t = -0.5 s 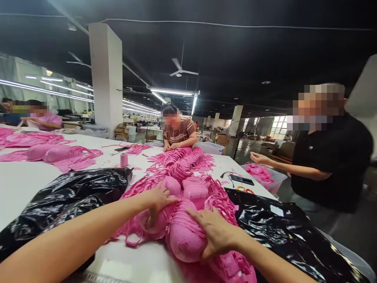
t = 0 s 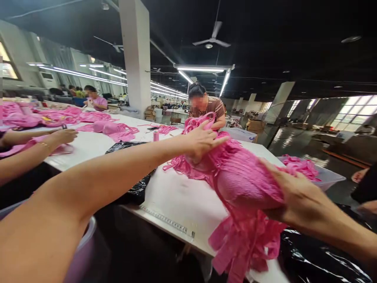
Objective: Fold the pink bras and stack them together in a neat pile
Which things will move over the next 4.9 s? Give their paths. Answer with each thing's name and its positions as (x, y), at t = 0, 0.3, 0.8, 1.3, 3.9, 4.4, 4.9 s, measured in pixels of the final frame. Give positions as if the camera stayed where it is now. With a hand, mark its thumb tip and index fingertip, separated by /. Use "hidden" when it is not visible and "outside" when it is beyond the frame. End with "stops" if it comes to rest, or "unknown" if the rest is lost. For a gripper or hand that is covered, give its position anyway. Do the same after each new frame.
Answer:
stack of pink bras: (233, 169) (265, 224) outside outside (173, 272) stops
left hand: (202, 163)/(229, 138) (203, 217)/(242, 167) outside/(143, 282) outside outside outside/(180, 278) outside

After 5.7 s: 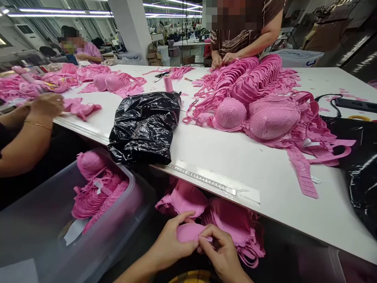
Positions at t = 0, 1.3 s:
oval pink bra pad: (192, 233) (184, 245)
left hand: (198, 245)/(198, 219) (184, 247)/(187, 240)
right hand: (199, 237)/(200, 243) (190, 248)/(192, 248)

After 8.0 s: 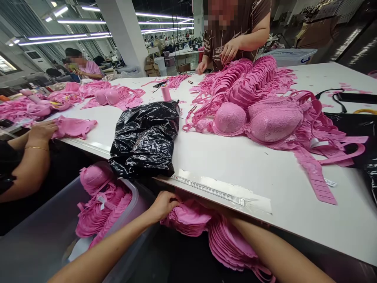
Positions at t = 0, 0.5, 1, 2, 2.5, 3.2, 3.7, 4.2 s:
stack of pink bras: (215, 232) (250, 247) stops
pink lace bra: (190, 214) (186, 214) (185, 218) (184, 214) (185, 213) (193, 209) (212, 219) (200, 225)
left hand: (180, 203)/(183, 204) (181, 202)/(186, 201) (182, 206)/(185, 207) (185, 204)/(186, 200) (186, 212)/(182, 215) (191, 213)/(189, 208) (197, 216)/(193, 215) (187, 217)/(191, 207)

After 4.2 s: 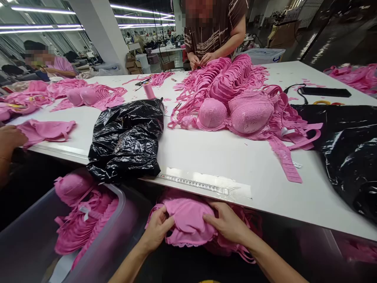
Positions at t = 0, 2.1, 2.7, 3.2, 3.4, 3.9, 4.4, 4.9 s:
pink lace bra: (188, 220) (185, 225) (188, 232) (185, 230) (184, 230) (186, 232) (188, 231) (188, 228)
left hand: (176, 215)/(180, 204) (185, 234)/(186, 222) (185, 238)/(184, 217) (185, 235)/(184, 218) (185, 234)/(184, 216) (186, 234)/(185, 215) (185, 232)/(179, 219) (185, 233)/(186, 238)
right hand: (203, 213)/(203, 215) (194, 230)/(188, 238) (203, 223)/(202, 227) (203, 228)/(198, 230) (201, 234)/(194, 237) (202, 222)/(200, 225) (192, 226)/(189, 220) (193, 224)/(193, 214)

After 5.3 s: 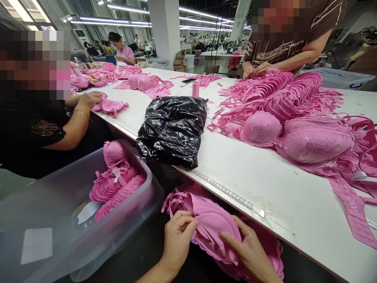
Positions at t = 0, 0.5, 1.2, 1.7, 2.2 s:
oval pink bra pad: (213, 230) (213, 231) (215, 226) (211, 224) (211, 218)
pink lace bra: (210, 228) (209, 228) (212, 229) (210, 226) (208, 217)
left hand: (197, 221)/(199, 227) (197, 219)/(198, 225) (200, 226)/(205, 223) (204, 225)/(202, 228) (205, 224)/(205, 227)
right hand: (221, 229)/(217, 215) (221, 222)/(212, 215) (225, 219)/(217, 215) (219, 213)/(219, 222) (215, 236)/(211, 238)

